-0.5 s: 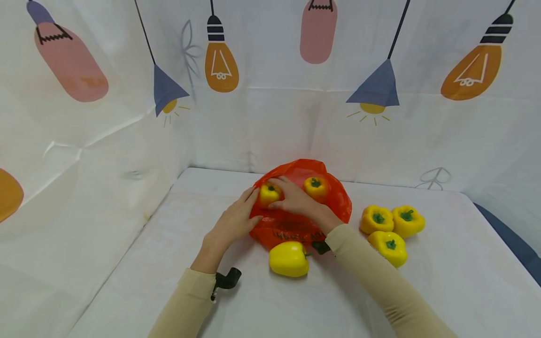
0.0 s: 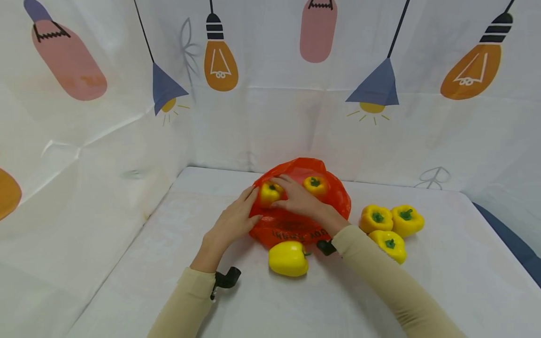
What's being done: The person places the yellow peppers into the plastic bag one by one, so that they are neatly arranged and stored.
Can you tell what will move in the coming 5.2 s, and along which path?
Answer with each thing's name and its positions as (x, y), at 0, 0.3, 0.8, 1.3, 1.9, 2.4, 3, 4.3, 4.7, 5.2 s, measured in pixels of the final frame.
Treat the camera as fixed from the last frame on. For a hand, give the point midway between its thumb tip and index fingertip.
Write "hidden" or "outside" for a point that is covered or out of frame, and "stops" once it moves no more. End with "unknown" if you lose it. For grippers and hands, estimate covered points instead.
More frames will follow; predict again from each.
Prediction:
right hand: (269, 193) (275, 193) (266, 194) (271, 191) (271, 191) (276, 191) (284, 188) (290, 222) (284, 260) (285, 262)

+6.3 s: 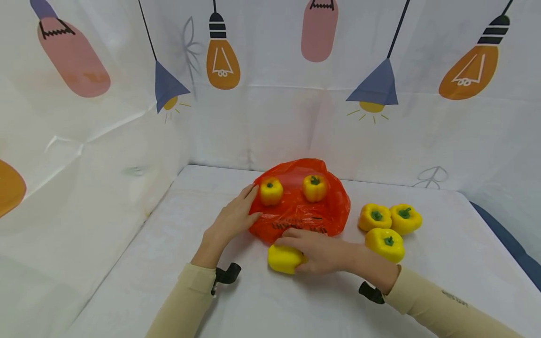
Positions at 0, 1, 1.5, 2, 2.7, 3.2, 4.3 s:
yellow bell pepper: (287, 257) (290, 245) (293, 219) (296, 204) (298, 204) (298, 200) (294, 190)
right hand: (283, 263) (288, 246) (295, 220) (298, 204) (298, 203) (298, 198) (292, 188)

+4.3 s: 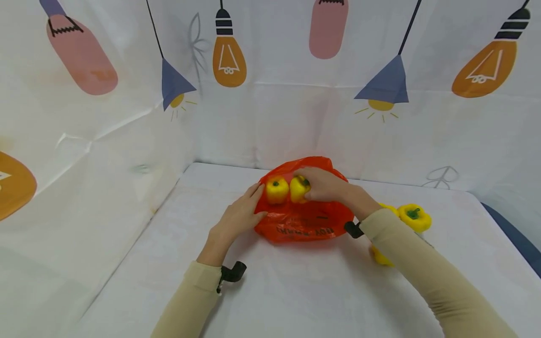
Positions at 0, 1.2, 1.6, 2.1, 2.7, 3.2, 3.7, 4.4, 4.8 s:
yellow bell pepper: (381, 254) (381, 254) (381, 254) (381, 254) (381, 254) (381, 254) (396, 251) (399, 249) (403, 250)
right hand: (298, 187) (296, 185) (295, 185) (295, 185) (299, 185) (309, 187) (321, 183) (345, 174) (356, 174)

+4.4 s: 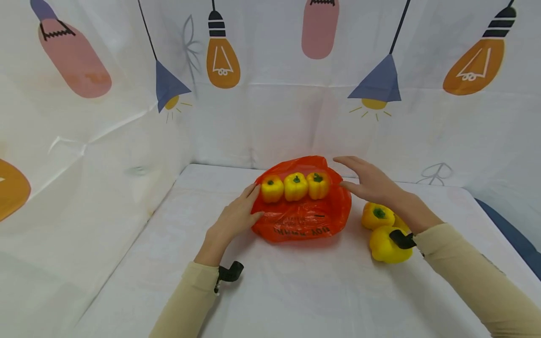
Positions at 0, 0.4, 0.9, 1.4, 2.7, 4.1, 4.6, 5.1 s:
yellow bell pepper: (378, 217) (378, 217) (378, 217) (378, 217) (379, 216) (378, 214) (377, 211) (378, 204)
yellow bell pepper: (390, 245) (395, 246) (431, 257) (432, 257) (410, 256) stops
right hand: (339, 173) (350, 172) (351, 170) (367, 175) (378, 212) (375, 214) (374, 209) (374, 203)

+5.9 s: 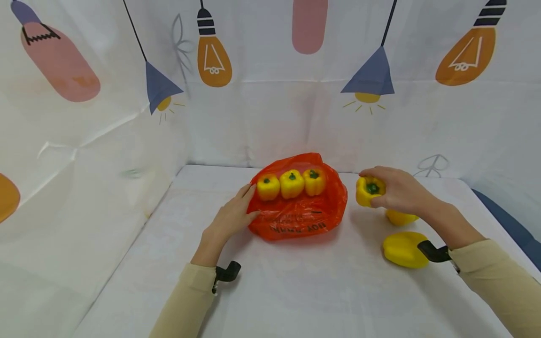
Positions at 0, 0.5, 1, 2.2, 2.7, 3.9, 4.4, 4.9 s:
yellow bell pepper: (370, 192) (368, 186) (363, 183) (325, 183) (301, 195) (270, 205) stops
right hand: (368, 190) (365, 184) (359, 180) (322, 182) (297, 193) (267, 205) stops

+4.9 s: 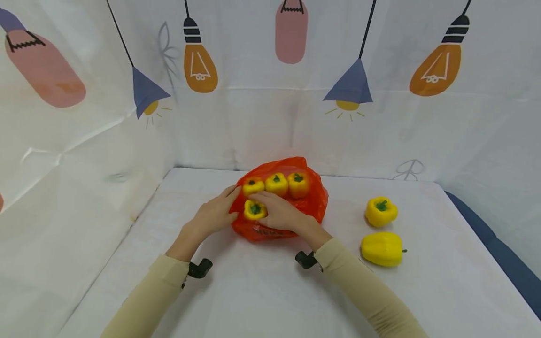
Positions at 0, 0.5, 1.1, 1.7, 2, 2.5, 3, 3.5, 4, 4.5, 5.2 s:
right hand: (251, 211) (260, 211) (285, 205) (317, 196) (340, 187) (362, 195) (377, 204) (380, 209) (380, 211) (378, 211) (372, 211)

